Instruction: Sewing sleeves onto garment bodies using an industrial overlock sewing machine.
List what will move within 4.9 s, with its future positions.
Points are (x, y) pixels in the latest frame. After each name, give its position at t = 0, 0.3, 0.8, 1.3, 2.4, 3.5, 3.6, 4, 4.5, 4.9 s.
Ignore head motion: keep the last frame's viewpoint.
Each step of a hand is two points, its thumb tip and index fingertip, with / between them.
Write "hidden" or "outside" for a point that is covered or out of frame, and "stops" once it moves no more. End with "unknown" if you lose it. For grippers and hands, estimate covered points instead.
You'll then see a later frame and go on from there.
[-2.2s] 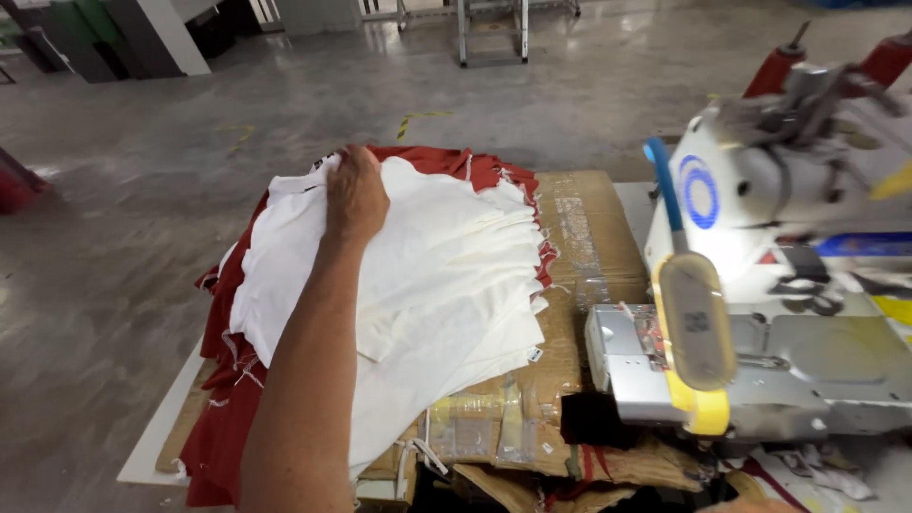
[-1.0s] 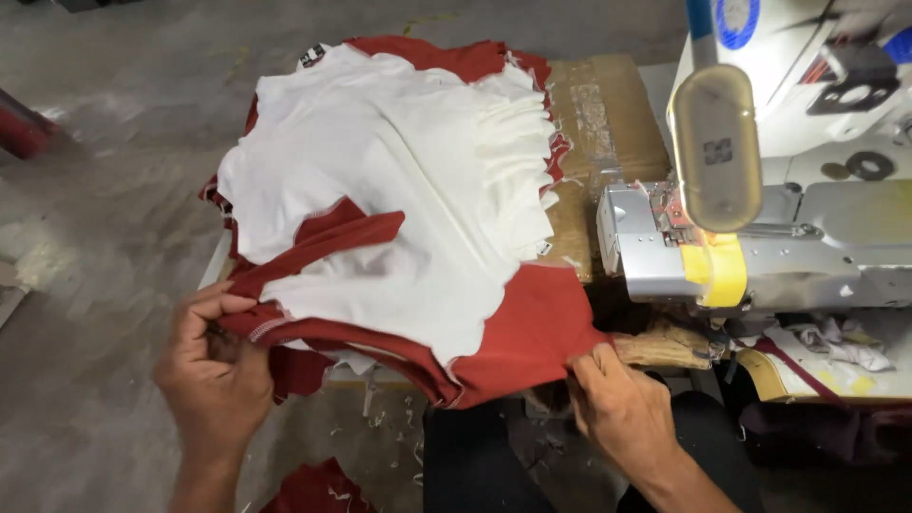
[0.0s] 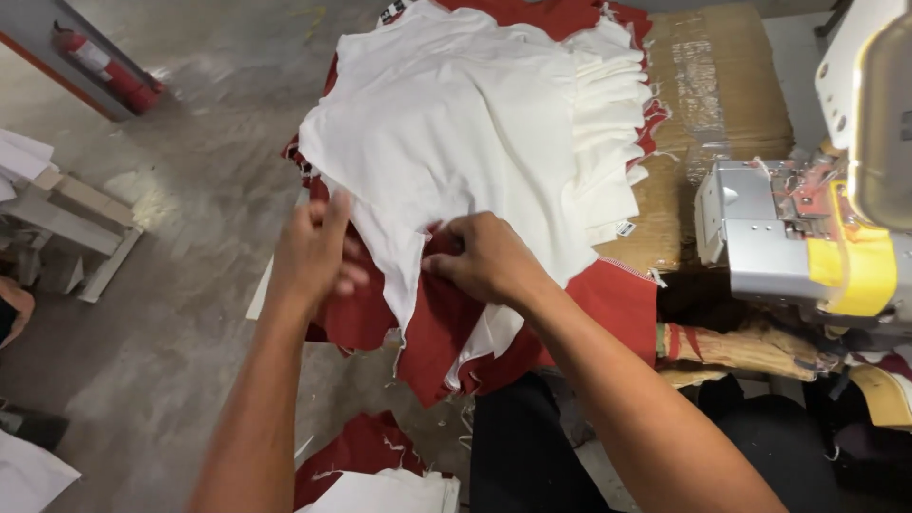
white T-shirt with red sleeves: (463, 214) (490, 240) (553, 237) (559, 248) (555, 247) (566, 221) (565, 215) (590, 198) (588, 159) (595, 148)
left hand: (355, 201)/(342, 221) (439, 121)/(421, 82) (672, 320)/(651, 269) (651, 400)/(657, 401) (584, 357)/(589, 369) (591, 355)/(600, 354) (579, 355)/(592, 354) (617, 305)/(631, 303) (767, 163)/(754, 170) (751, 143)/(757, 143)
right hand: (435, 261)/(444, 247) (632, 328)/(635, 331) (687, 397)/(680, 399) (649, 404)/(651, 398) (728, 391)/(721, 407) (648, 368)/(650, 363) (651, 374)/(652, 369) (694, 383)/(684, 373) (804, 310)/(777, 339) (808, 283)/(783, 342)

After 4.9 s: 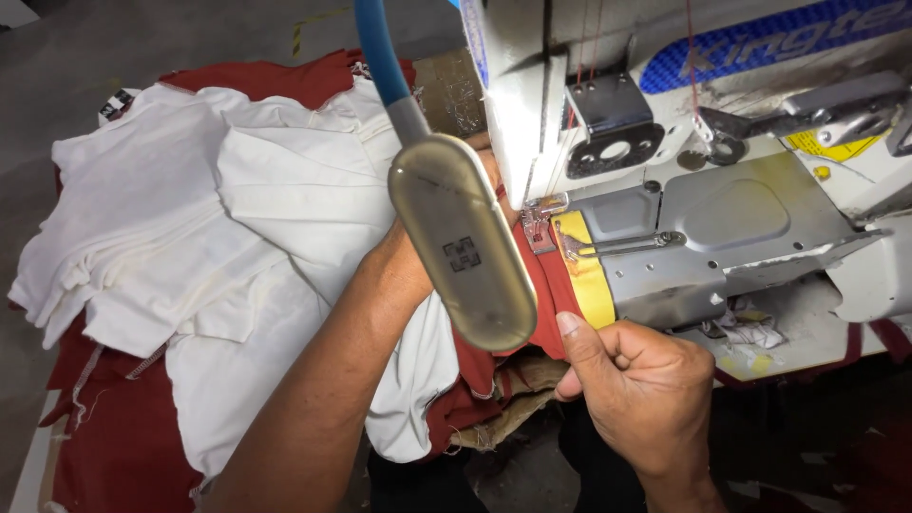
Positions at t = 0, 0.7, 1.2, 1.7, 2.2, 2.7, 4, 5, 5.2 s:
white T-shirt with red sleeves: (342, 235) (366, 292) (360, 269) (335, 273) (327, 266) (330, 255) (320, 266) (320, 285) (318, 280)
left hand: (491, 194)/(497, 191) (364, 425)/(359, 430) (217, 280)/(198, 242) (518, 378)/(497, 382) (533, 330)/(505, 330) (506, 355)/(494, 386) (477, 328)/(473, 384) (501, 303)/(493, 344) (508, 295)/(520, 289)
right hand: (565, 320)/(565, 380) (550, 326)/(562, 295) (548, 377)/(562, 361) (561, 398)/(574, 398) (552, 413)/(555, 420) (544, 383)/(539, 378) (546, 388)/(540, 384) (573, 352)/(567, 337) (576, 336)/(567, 324)

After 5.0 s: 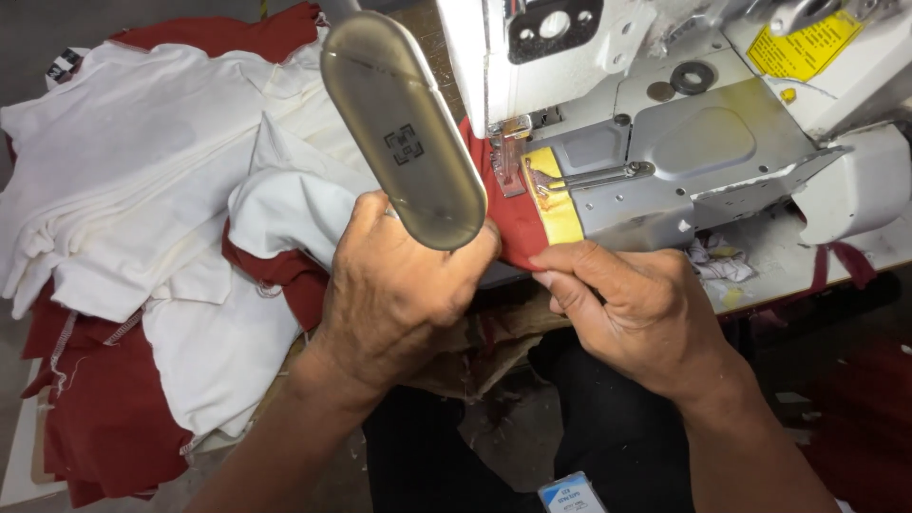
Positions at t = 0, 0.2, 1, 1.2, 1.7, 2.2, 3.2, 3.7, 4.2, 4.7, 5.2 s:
white T-shirt with red sleeves: (285, 214) (283, 211) (288, 203) (280, 205) (298, 184) (140, 157) (142, 477) (293, 265) (351, 250) (343, 255) (359, 254)
left hand: (468, 221)/(463, 265) (476, 217)/(488, 212) (448, 211)/(465, 228) (433, 219)/(449, 236) (417, 179)/(436, 193) outside outside (161, 116)/(131, 13) (491, 388)/(461, 321) (504, 415)/(481, 391) (479, 388)/(477, 386)
right hand: (545, 277)/(538, 262) (548, 261)/(538, 249) (552, 225)/(538, 218) (554, 223)/(538, 214) (579, 375)/(573, 343) (441, 406)/(440, 355) (385, 469)/(380, 457) (464, 350)/(464, 343) (488, 373)/(488, 360) (523, 370)/(518, 375) (527, 372)/(511, 335)

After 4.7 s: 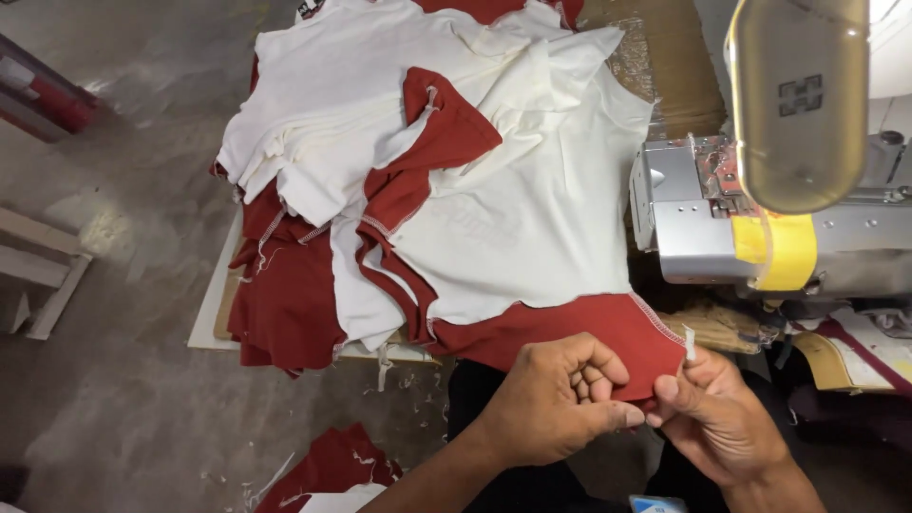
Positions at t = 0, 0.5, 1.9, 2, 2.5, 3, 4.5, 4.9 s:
white T-shirt with red sleeves: (506, 221) (520, 224) (534, 240) (536, 240) (544, 228) (522, 203) (475, 176) (475, 163)
left hand: (639, 417)/(618, 386) (627, 381)/(621, 380) (594, 374)/(582, 362) (593, 370)/(582, 360) (550, 353)/(555, 349) (668, 180)/(647, 186) (333, 165)/(309, 177) (653, 271)/(732, 234)
right hand: (659, 381)/(648, 385) (651, 385)/(643, 344) (675, 388)/(664, 388) (667, 388)/(663, 376) (651, 367)/(646, 362) (748, 300)/(743, 296) (715, 273)/(710, 256) (718, 321)/(733, 336)

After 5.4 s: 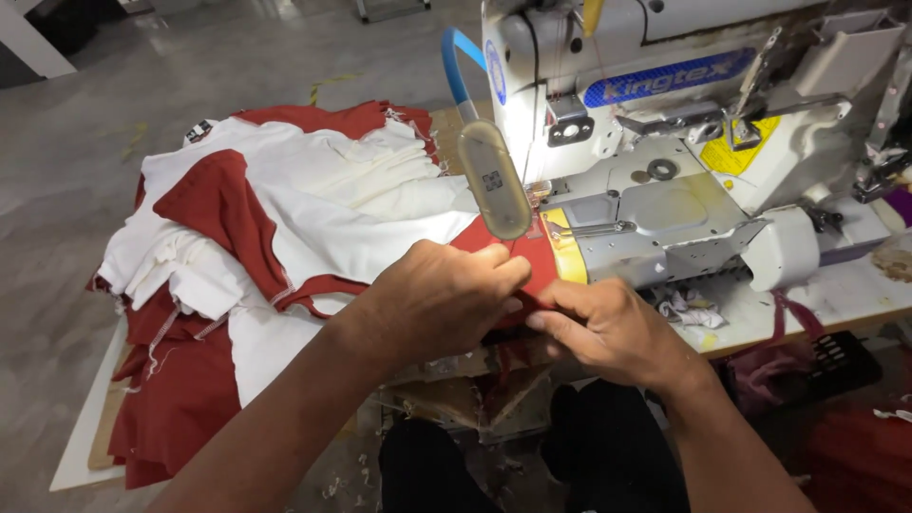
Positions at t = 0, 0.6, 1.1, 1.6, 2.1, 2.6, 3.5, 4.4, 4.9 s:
white T-shirt with red sleeves: (335, 228) (329, 226) (349, 240) (347, 240) (356, 257) (359, 258) (348, 257) (331, 275) (388, 317)
left hand: (511, 299)/(499, 286) (520, 276)/(499, 285) (520, 301)/(510, 330) (492, 264)/(496, 301) (527, 304)/(523, 339) (551, 295)/(527, 310) (499, 255)/(509, 262) (472, 216)/(474, 218) (491, 418)/(502, 398)
right hand: (539, 319)/(535, 327) (541, 316)/(535, 312) (542, 324)/(559, 345) (542, 322)/(533, 326) (544, 318)/(542, 329) (553, 319)/(549, 318) (556, 272)/(548, 257) (575, 401)/(568, 367) (500, 405)/(494, 400)

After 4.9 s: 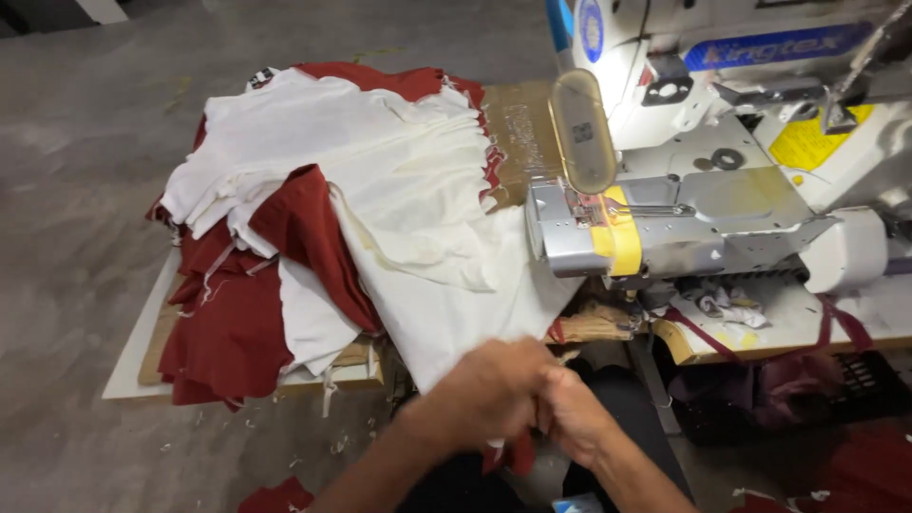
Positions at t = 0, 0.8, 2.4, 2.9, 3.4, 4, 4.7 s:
white T-shirt with red sleeves: (428, 278) (497, 411) hidden hidden hidden hidden hidden
white T-shirt with red sleeves: (335, 150) (335, 150) (335, 150) (344, 189) (344, 219) (358, 234) (350, 266)
left hand: (523, 383)/(536, 367) (228, 423)/(265, 426) (344, 124)/(318, 98) (405, 102)/(390, 99) (462, 378)/(450, 386) (364, 182)/(372, 203) (430, 295)/(400, 236)
right hand: (526, 377)/(520, 372) (702, 317)/(732, 339) (649, 469)/(630, 445) unknown

